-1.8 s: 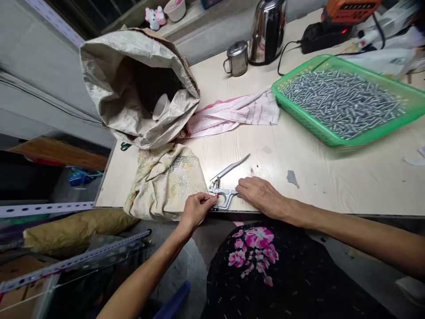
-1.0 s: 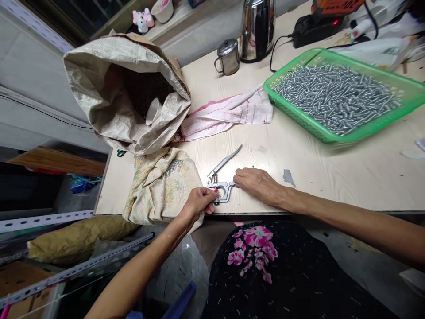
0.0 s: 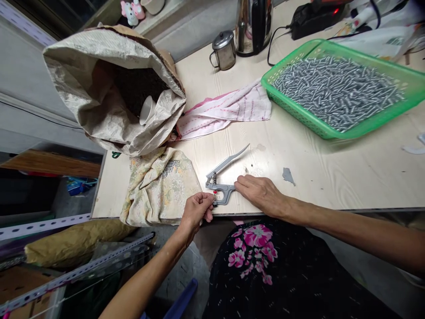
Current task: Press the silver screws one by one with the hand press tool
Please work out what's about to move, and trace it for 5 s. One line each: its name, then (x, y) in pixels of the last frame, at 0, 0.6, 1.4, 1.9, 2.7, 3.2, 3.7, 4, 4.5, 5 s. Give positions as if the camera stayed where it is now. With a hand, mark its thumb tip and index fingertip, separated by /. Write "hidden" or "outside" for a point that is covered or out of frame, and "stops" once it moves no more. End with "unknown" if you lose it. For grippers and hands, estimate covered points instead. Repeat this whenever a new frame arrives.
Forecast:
silver hand press pliers: (223, 185) (224, 190) (227, 190) (235, 185) (217, 193) (215, 200) (216, 200) (219, 196) (225, 186) (227, 186)
left hand: (218, 195)/(213, 200) (223, 202)/(216, 207) (233, 198)/(226, 178) (237, 190)/(235, 186) (258, 227)/(245, 199) (258, 232)/(246, 204) (175, 172)/(177, 175) (173, 170)/(176, 172) (218, 195)/(215, 195) (226, 196)/(220, 201)
right hand: (243, 187)/(241, 194) (238, 197)/(227, 168) (235, 191)/(235, 180) (242, 184)/(242, 187) (219, 188)/(219, 187) (202, 204)/(204, 207) (263, 153)/(252, 144) (230, 198)/(233, 202) (243, 183)/(243, 188) (243, 183)/(244, 189)

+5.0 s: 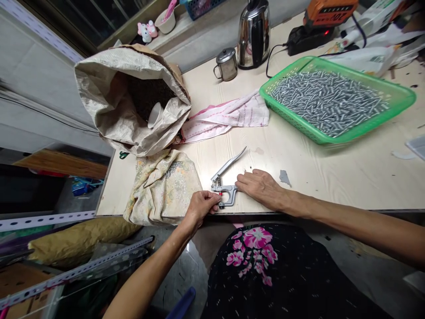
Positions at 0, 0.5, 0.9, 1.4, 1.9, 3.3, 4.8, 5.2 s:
left hand: (225, 195)/(220, 200) (229, 198)/(220, 205) (228, 199)/(220, 205) (228, 200)/(222, 207) (229, 202)/(224, 207) (222, 198)/(222, 203) (226, 202)/(222, 208) (227, 202)/(222, 211)
right hand: (242, 183)/(243, 189) (242, 187)/(243, 193) (243, 188)/(243, 193) (236, 182)/(233, 180) (222, 161)/(223, 164) (239, 184)/(243, 184) (247, 193)/(234, 164) (245, 189)/(241, 170)

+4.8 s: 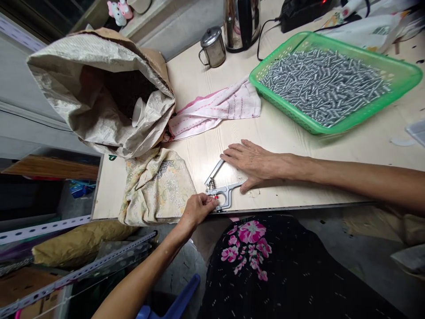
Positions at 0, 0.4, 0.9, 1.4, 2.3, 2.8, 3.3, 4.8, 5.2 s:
silver hand press pliers: (223, 186) (222, 186) (231, 182) (234, 180) (221, 182) (219, 189) (223, 191) stops
left hand: (219, 201)/(215, 207) (219, 201)/(215, 210) (236, 186)/(232, 163) (235, 182)/(233, 179) (264, 218)/(249, 198) (260, 221)/(248, 193) (146, 173)/(149, 174) (166, 187)/(168, 189) (174, 194)/(178, 194)
right hand: (239, 190)/(224, 161) (237, 186)/(232, 167) (241, 187)/(234, 168) (240, 178)/(244, 180) (214, 202)/(218, 201) (206, 194)/(207, 195) unknown

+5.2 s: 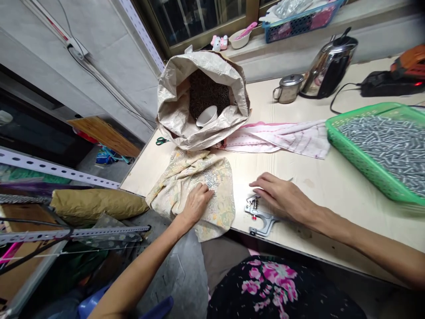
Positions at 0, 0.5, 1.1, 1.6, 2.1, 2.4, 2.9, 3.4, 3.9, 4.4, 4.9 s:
silver hand press pliers: (264, 214) (262, 211) (262, 211) (262, 209) (261, 210) (261, 209) (262, 210) (267, 210) (273, 210) (278, 212) (274, 214)
small silver screw: hidden hidden (254, 217) (256, 218) (255, 221) (255, 221) (255, 221) (255, 222) (258, 223) stops
left hand: (212, 195)/(212, 197) (216, 197)/(217, 200) (260, 219)/(250, 219) (264, 220)/(252, 222) (262, 223)/(253, 225) (262, 223)/(254, 225) (265, 223)/(253, 226) (264, 224)/(252, 227) (265, 223)/(254, 227) (264, 225)/(254, 230) (269, 225)/(257, 227)
right hand: (256, 190)/(249, 188) (278, 217)/(275, 216) (287, 218)/(281, 223) (288, 215)/(282, 221) (285, 218)/(277, 221) (283, 220)/(276, 221) (285, 216)/(280, 221) unknown

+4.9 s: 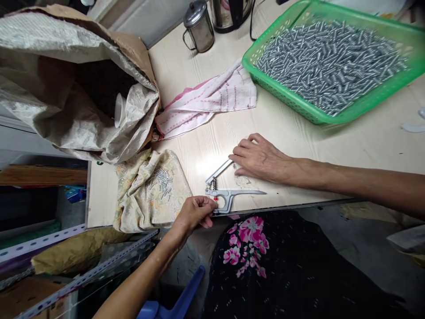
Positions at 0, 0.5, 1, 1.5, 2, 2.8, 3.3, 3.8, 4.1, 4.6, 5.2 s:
silver hand press pliers: (225, 190) (225, 190) (222, 190) (222, 180) (220, 168) (204, 181) (198, 187) (198, 187) (200, 183) stops
small silver screw: hidden hidden hidden hidden hidden hidden hidden hidden hidden (183, 186) (199, 194)
left hand: (223, 203)/(215, 208) (223, 204)/(216, 209) (217, 196)/(212, 188) (226, 183)/(222, 164) (223, 169)/(217, 167) (197, 214)/(200, 210) (185, 201)/(188, 194) (169, 196)/(171, 192) (170, 190)/(172, 189) (180, 191)/(184, 188) (199, 196)/(198, 196)
right hand: (235, 170)/(237, 162) (243, 194)/(229, 165) (236, 190)/(222, 170) (230, 180)/(226, 165) (220, 168)/(227, 164) (197, 193)/(202, 193) (185, 178)/(184, 178) (264, 135)/(249, 121) (216, 185)/(218, 183) (220, 177)/(223, 182) (220, 178)/(224, 186)

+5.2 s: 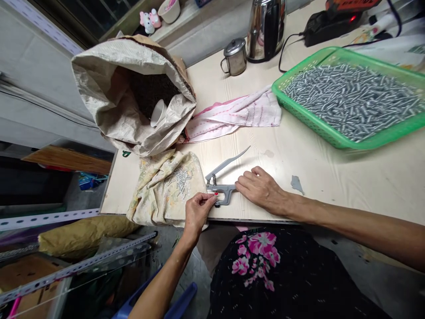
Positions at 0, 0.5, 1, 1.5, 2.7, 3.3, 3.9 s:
silver hand press pliers: (224, 185) (226, 188) (226, 191) (226, 191) (227, 192) (228, 191) (237, 186)
small silver screw: (216, 196) (218, 202) (221, 207) (221, 208) (224, 209) (225, 209) hidden
left hand: (217, 197)/(215, 198) (223, 201)/(218, 206) (227, 205)/(220, 212) (228, 208)/(220, 214) (228, 208)/(224, 214) (228, 207)/(223, 214) (240, 189)/(236, 168)
right hand: (241, 183)/(242, 191) (242, 183)/(243, 190) (242, 183)/(244, 191) (244, 186)/(245, 193) (235, 193)/(224, 170) (241, 193)/(238, 174) (249, 189)/(244, 173)

